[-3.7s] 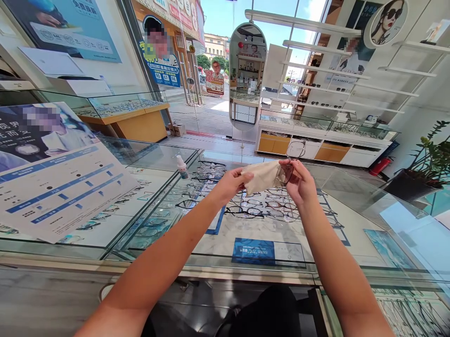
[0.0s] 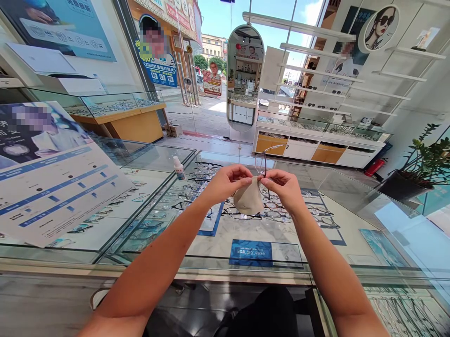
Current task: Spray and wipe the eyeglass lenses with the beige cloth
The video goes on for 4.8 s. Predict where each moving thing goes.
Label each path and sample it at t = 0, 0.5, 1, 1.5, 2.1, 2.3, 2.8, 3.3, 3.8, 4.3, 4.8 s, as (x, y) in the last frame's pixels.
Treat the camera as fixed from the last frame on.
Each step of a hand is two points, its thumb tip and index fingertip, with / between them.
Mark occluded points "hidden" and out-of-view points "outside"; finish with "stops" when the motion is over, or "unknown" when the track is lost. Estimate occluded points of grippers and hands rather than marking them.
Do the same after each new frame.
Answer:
beige cleaning cloth: (249, 198) (249, 197) (248, 200) (254, 191) (256, 185) (252, 181) (253, 194) (258, 199) (258, 198) (256, 195) (259, 190)
dark thin-framed eyeglasses: (263, 170) (267, 170) (263, 174) (270, 171) (275, 169) (274, 170) (266, 174) stops
left hand: (256, 179)/(251, 180) (255, 178)/(249, 178) (255, 180)/(249, 177) (252, 177)/(251, 178) (248, 168)/(249, 177) (247, 166)/(247, 176) (254, 172)/(255, 178) (265, 185)/(258, 181) (264, 190)/(265, 192) (269, 187)/(267, 180) (266, 185)/(266, 180)
right hand: (261, 181)/(264, 180) (266, 177)/(268, 177) (264, 183)/(265, 183) (270, 172)/(271, 173) (277, 166)/(276, 167) (275, 167)/(274, 168) (267, 171)/(267, 174) (268, 172)/(267, 175) (267, 173)/(263, 177) (266, 174)/(264, 180) (267, 173)/(265, 176)

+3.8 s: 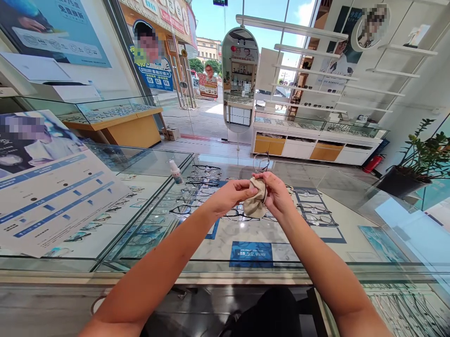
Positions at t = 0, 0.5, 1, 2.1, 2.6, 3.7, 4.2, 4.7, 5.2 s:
beige cleaning cloth: (255, 199) (252, 196) (255, 191) (249, 184) (243, 183) (239, 191) (249, 187) (245, 194) (250, 185)
dark thin-framed eyeglasses: (262, 176) (261, 174) (262, 173) (252, 176) (252, 179) (246, 182) (258, 179) (256, 180) (263, 175)
left hand: (260, 191)/(262, 193) (265, 188)/(263, 181) (262, 186)/(262, 181) (252, 175)/(255, 176) (243, 168)/(249, 172) (246, 171)/(245, 177) (240, 165)/(245, 172) (245, 178)/(243, 180) (255, 179)/(245, 184)
right hand: (263, 174)/(259, 178) (262, 175)/(260, 181) (263, 174)/(261, 177) (256, 179)/(253, 182) (251, 183)/(251, 188) (248, 185)/(246, 193) (261, 175)/(260, 183) (259, 177)/(259, 184) (267, 171)/(267, 176)

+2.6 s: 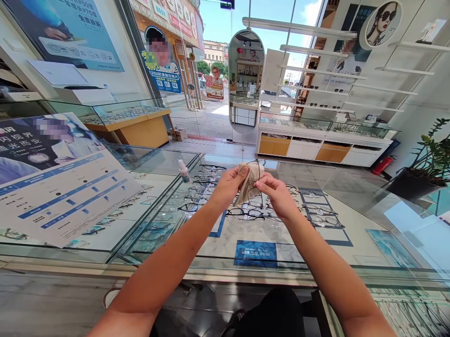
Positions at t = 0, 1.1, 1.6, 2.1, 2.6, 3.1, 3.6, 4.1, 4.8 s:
beige cleaning cloth: (249, 183) (245, 190) (255, 186) (251, 193) (256, 184) (262, 189) (261, 190) (259, 192) (246, 178)
dark thin-framed eyeglasses: (257, 178) (251, 181) (264, 178) (261, 179) (269, 174) (270, 175) (268, 173) (264, 174) (259, 177)
left hand: (250, 167)/(255, 172) (253, 170)/(251, 176) (246, 164)/(251, 171) (251, 177)/(248, 179) (261, 178)/(250, 184) (269, 186)/(258, 182) (270, 189)/(265, 187) (264, 180)/(265, 181) (237, 158)/(248, 166)
right hand: (257, 182)/(256, 187) (254, 184)/(252, 192) (267, 174)/(266, 182) (265, 176)/(264, 183) (273, 171)/(273, 176) (270, 173)/(270, 179) (270, 173)/(268, 178) (264, 177)/(264, 183) (260, 180)/(260, 184)

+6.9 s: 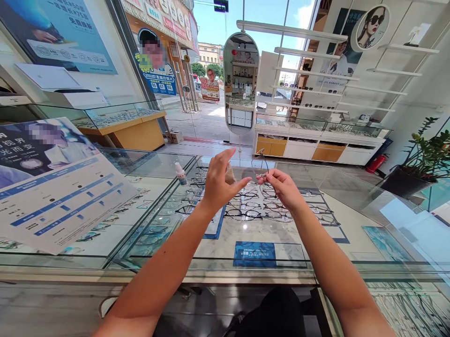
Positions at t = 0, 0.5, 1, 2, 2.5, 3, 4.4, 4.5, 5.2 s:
beige cleaning cloth: (229, 175) (235, 181) (206, 123) (205, 120) (211, 121) (212, 123) (215, 125) stops
dark thin-framed eyeglasses: (263, 173) (254, 177) (263, 95) (259, 104) (264, 105) (264, 105) (259, 107) stops
left hand: (250, 177)/(237, 154) (257, 182)/(251, 160) (254, 116)/(202, 66) (247, 119)/(221, 89) (250, 119)/(227, 94) (252, 119)/(224, 95) (250, 119)/(222, 88) (249, 119)/(220, 89) (258, 124)/(223, 92)
right hand: (267, 175)/(266, 181) (264, 176)/(265, 185) (285, 132)/(330, 81) (284, 129)/(300, 101) (285, 129)/(308, 97) (288, 129)/(308, 99) (276, 132)/(301, 98) (276, 132)/(301, 98) (300, 117)/(295, 111)

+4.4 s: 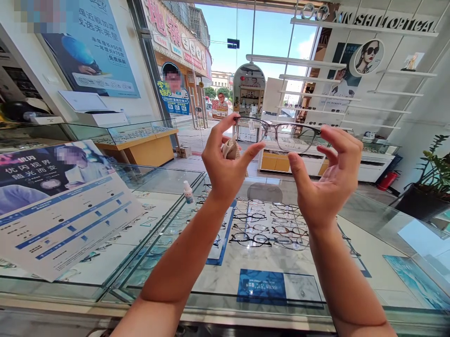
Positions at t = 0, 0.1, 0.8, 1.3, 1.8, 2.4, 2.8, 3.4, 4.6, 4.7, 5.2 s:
beige cleaning cloth: (230, 150) (230, 150) (232, 154) (238, 155) (241, 156) (241, 162) (252, 193) (260, 189) (286, 183) (285, 181) (302, 206)
dark thin-framed eyeglasses: (275, 134) (275, 134) (275, 136) (280, 137) (280, 138) (272, 136) (283, 140) (304, 154) hidden hidden hidden
left hand: (264, 144)/(238, 116) (264, 144)/(237, 117) (274, 151)/(240, 121) (269, 148)/(241, 117) (271, 147)/(245, 119) (263, 142)/(244, 115) (269, 142)/(283, 150) (291, 162)/(282, 166) (286, 168)/(285, 164) (282, 165)/(282, 163) (305, 191)/(298, 182)
right hand: (292, 158)/(320, 128) (293, 158)/(319, 127) (316, 143)/(310, 136) (320, 143)/(318, 139) (321, 142)/(309, 138) (312, 145)/(310, 143) (289, 159)/(286, 151) (320, 173)/(317, 175) (305, 207)/(298, 200) (299, 197)/(292, 192) (304, 191)/(303, 188)

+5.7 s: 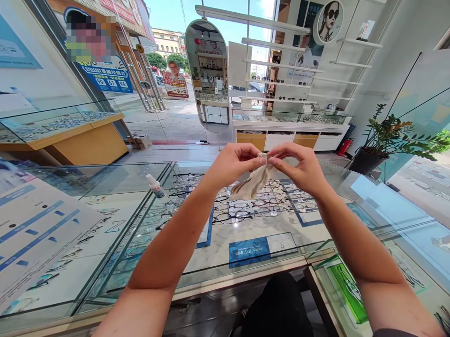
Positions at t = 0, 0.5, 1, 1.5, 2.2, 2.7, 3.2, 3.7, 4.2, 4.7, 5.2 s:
beige cleaning cloth: (253, 182) (264, 182) (263, 184) (263, 184) (259, 177) (272, 174) (262, 177) (259, 166) (251, 161) (261, 162) (253, 157)
left hand: (271, 162)/(263, 163) (270, 156)/(267, 165) (273, 159)/(268, 164) (272, 160)/(267, 160) (264, 148)/(258, 154) (265, 146)/(257, 153) (258, 141)/(253, 150) (243, 133)/(241, 140) (232, 130)/(235, 130) (249, 130)/(244, 142) (240, 131)/(239, 140)
right hand: (269, 161)/(269, 157) (270, 160)/(269, 161) (266, 159)/(268, 162) (265, 156)/(269, 159) (272, 188)/(272, 183) (278, 164)/(288, 171) (275, 163)/(289, 169) (268, 156)/(279, 159) (270, 147)/(277, 148) (279, 130)/(284, 134) (267, 170)/(275, 156)

